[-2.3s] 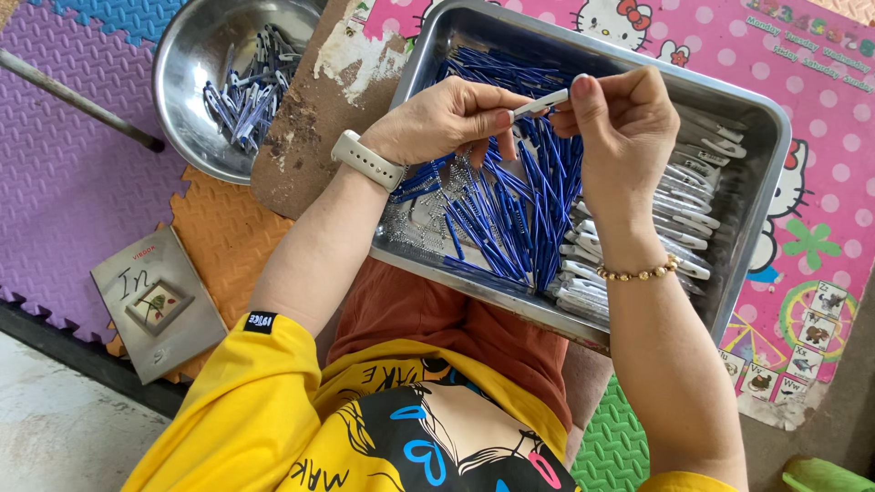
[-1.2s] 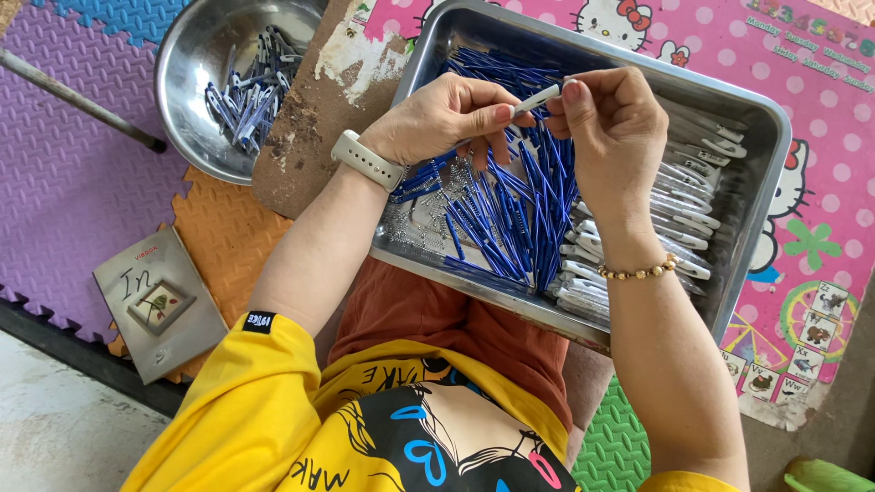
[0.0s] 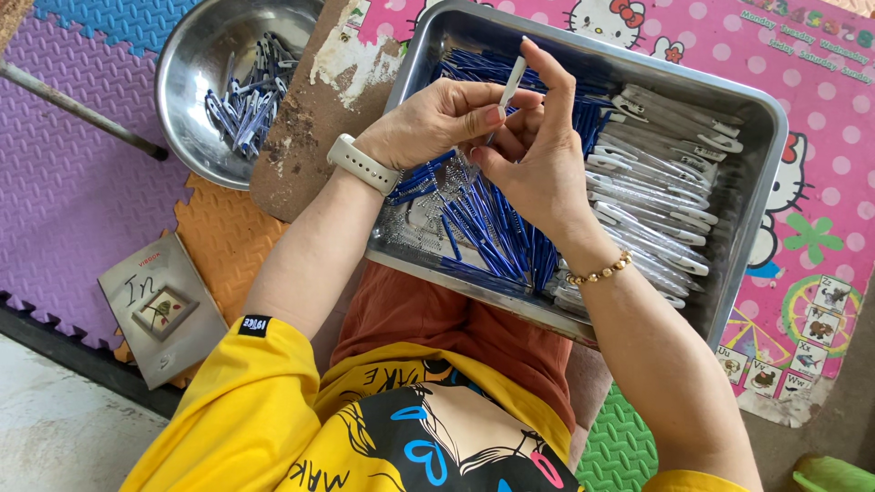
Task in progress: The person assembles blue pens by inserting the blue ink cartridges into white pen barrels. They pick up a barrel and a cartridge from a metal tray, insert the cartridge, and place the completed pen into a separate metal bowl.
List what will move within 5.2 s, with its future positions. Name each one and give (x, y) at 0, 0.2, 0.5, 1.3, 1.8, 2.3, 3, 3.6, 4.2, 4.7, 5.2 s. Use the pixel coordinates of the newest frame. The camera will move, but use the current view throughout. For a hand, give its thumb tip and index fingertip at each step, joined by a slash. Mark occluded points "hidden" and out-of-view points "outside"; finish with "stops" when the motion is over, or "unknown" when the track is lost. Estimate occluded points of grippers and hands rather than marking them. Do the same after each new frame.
left hand: (501, 119)/(539, 102) (498, 118)/(538, 102) (498, 117)/(535, 111) (498, 132)/(537, 106) (497, 128)/(538, 108) (503, 123)/(541, 109) (510, 124)/(541, 98) (506, 123)/(537, 97) (505, 123)/(531, 97) (504, 137)/(529, 111) (507, 137)/(541, 97)

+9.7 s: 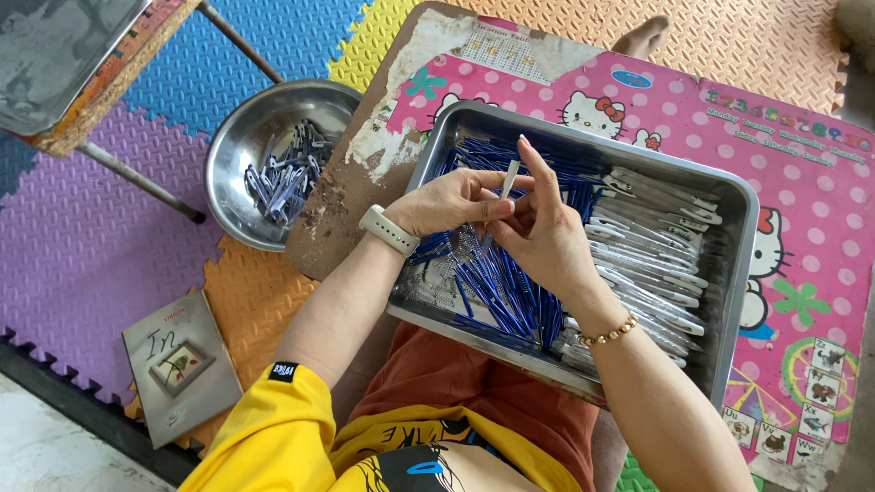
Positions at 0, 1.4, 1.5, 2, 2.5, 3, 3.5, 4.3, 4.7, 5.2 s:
white pen with blue cartridge: (506, 189) (506, 202) (507, 200) (505, 186) (518, 200) (525, 197) (518, 195) (517, 189) (517, 194) (525, 192)
left hand: (511, 209)/(538, 179) (513, 217)/(536, 197) (510, 212)/(533, 190) (509, 205)/(532, 193) (512, 235)/(542, 205) (517, 235)/(541, 211) (511, 236)/(537, 202) (510, 231)/(532, 205) (507, 231)/(532, 201) (514, 227)/(541, 198)

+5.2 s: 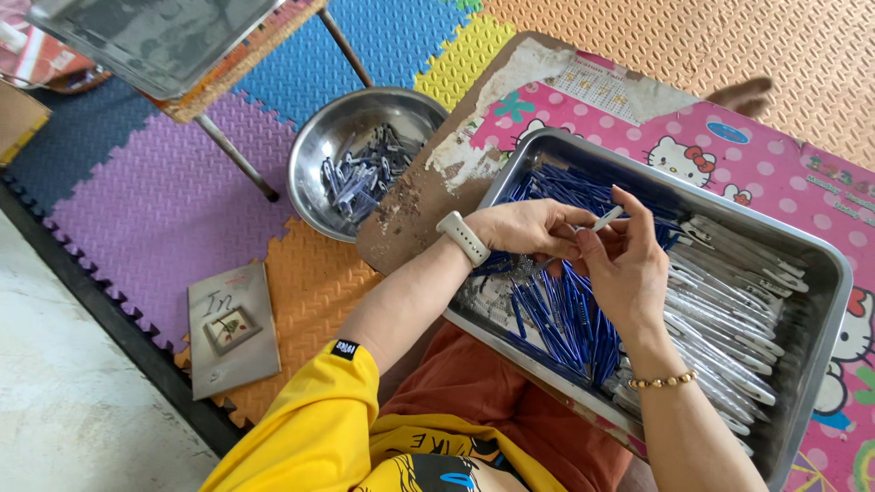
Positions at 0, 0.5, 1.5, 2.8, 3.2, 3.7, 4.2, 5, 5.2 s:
white pen barrel: hidden hidden hidden (687, 259) (617, 228) (594, 195) (587, 193) stops
left hand: (581, 257)/(614, 233) (589, 239)/(620, 222) (467, 153)/(473, 131) (591, 217)/(599, 212) (607, 238)/(631, 211) (585, 198)/(599, 190) (580, 194)/(593, 189) stops
right hand: (586, 232)/(619, 187) (597, 220)/(656, 174) (629, 225)/(631, 206) (679, 263)/(688, 246) (633, 229)/(649, 216) (632, 262)/(642, 269) (679, 225)/(681, 212) (585, 328)/(593, 296) (578, 329)/(588, 299)

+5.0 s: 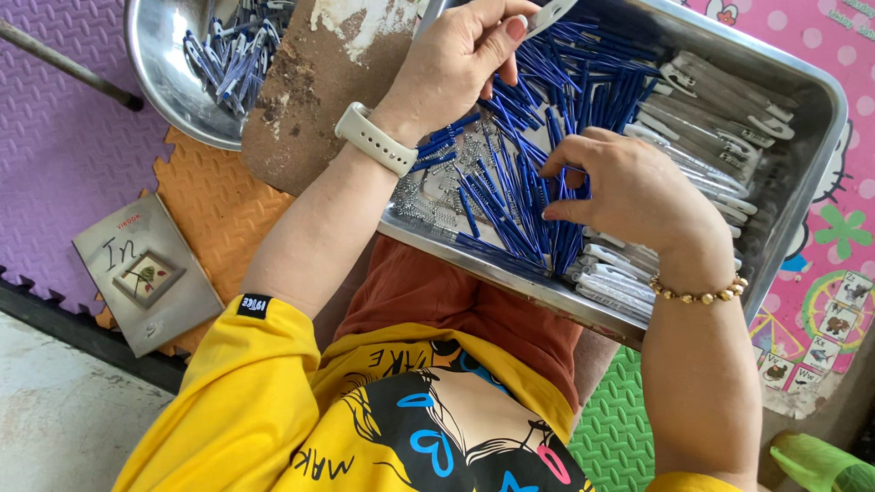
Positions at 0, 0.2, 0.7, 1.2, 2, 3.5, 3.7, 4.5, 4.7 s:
white pen barrel: (537, 23) (540, 25) (547, 49) (552, 85) (552, 68) (557, 80) (548, 39) (552, 65) (551, 67)
blue ink cartridge: hidden hidden (583, 146) (643, 79) (629, 78) (601, 78) hidden hidden hidden
left hand: (523, 30)/(542, 13) (524, 33)/(542, 18) (531, 45)/(551, 50) (543, 79)/(562, 102) (540, 62)/(557, 86) (544, 96)/(573, 97) (539, 63)/(571, 59) (544, 82)/(572, 82) (545, 84)/(574, 83)
right hand: (542, 216)/(549, 175) (534, 217)/(544, 179) (549, 143)/(552, 145) (652, 53)/(641, 59) (618, 71)/(616, 59) (642, 68)/(609, 16) (582, 91)/(594, 63) (609, 78)/(607, 50) (618, 85)/(620, 50)

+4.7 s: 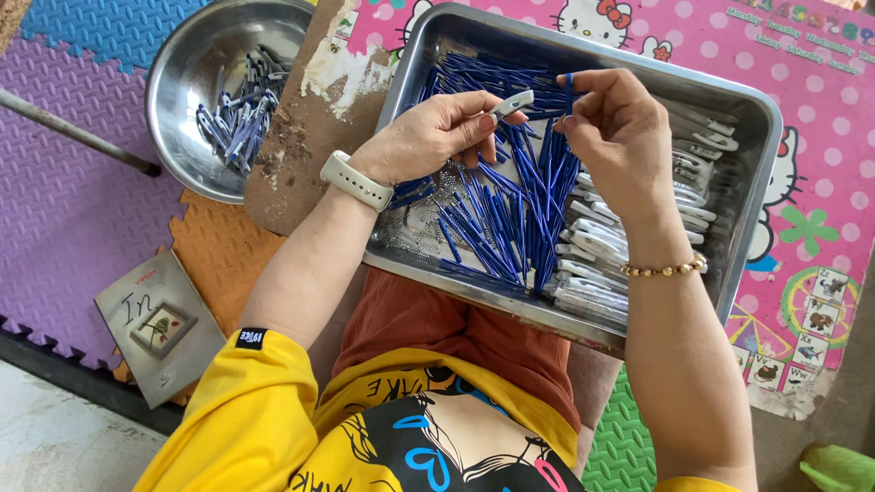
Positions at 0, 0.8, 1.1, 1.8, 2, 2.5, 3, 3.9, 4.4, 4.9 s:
white pen barrel: (503, 108) (507, 125) (507, 119) (514, 115) (529, 105) (526, 109) (511, 124) (503, 111) stops
short blue pen insert: (566, 82) (556, 108) (551, 104) hidden hidden hidden hidden hidden hidden hidden
left hand: (498, 123)/(527, 119) (502, 133)/(522, 134) (498, 131)/(520, 128) (504, 132)/(525, 118) (497, 131)/(521, 112) (497, 136)/(520, 115) (503, 126)/(507, 149) (498, 139)/(518, 123) (498, 139)/(521, 120) (497, 132)/(513, 127)
right hand: (565, 118)/(560, 89) (565, 98)/(586, 82) (576, 87)/(576, 87) (549, 94)/(551, 101) (582, 78)/(584, 81) (555, 100)/(576, 90) (546, 100)/(565, 95) (472, 148)/(531, 61) stops

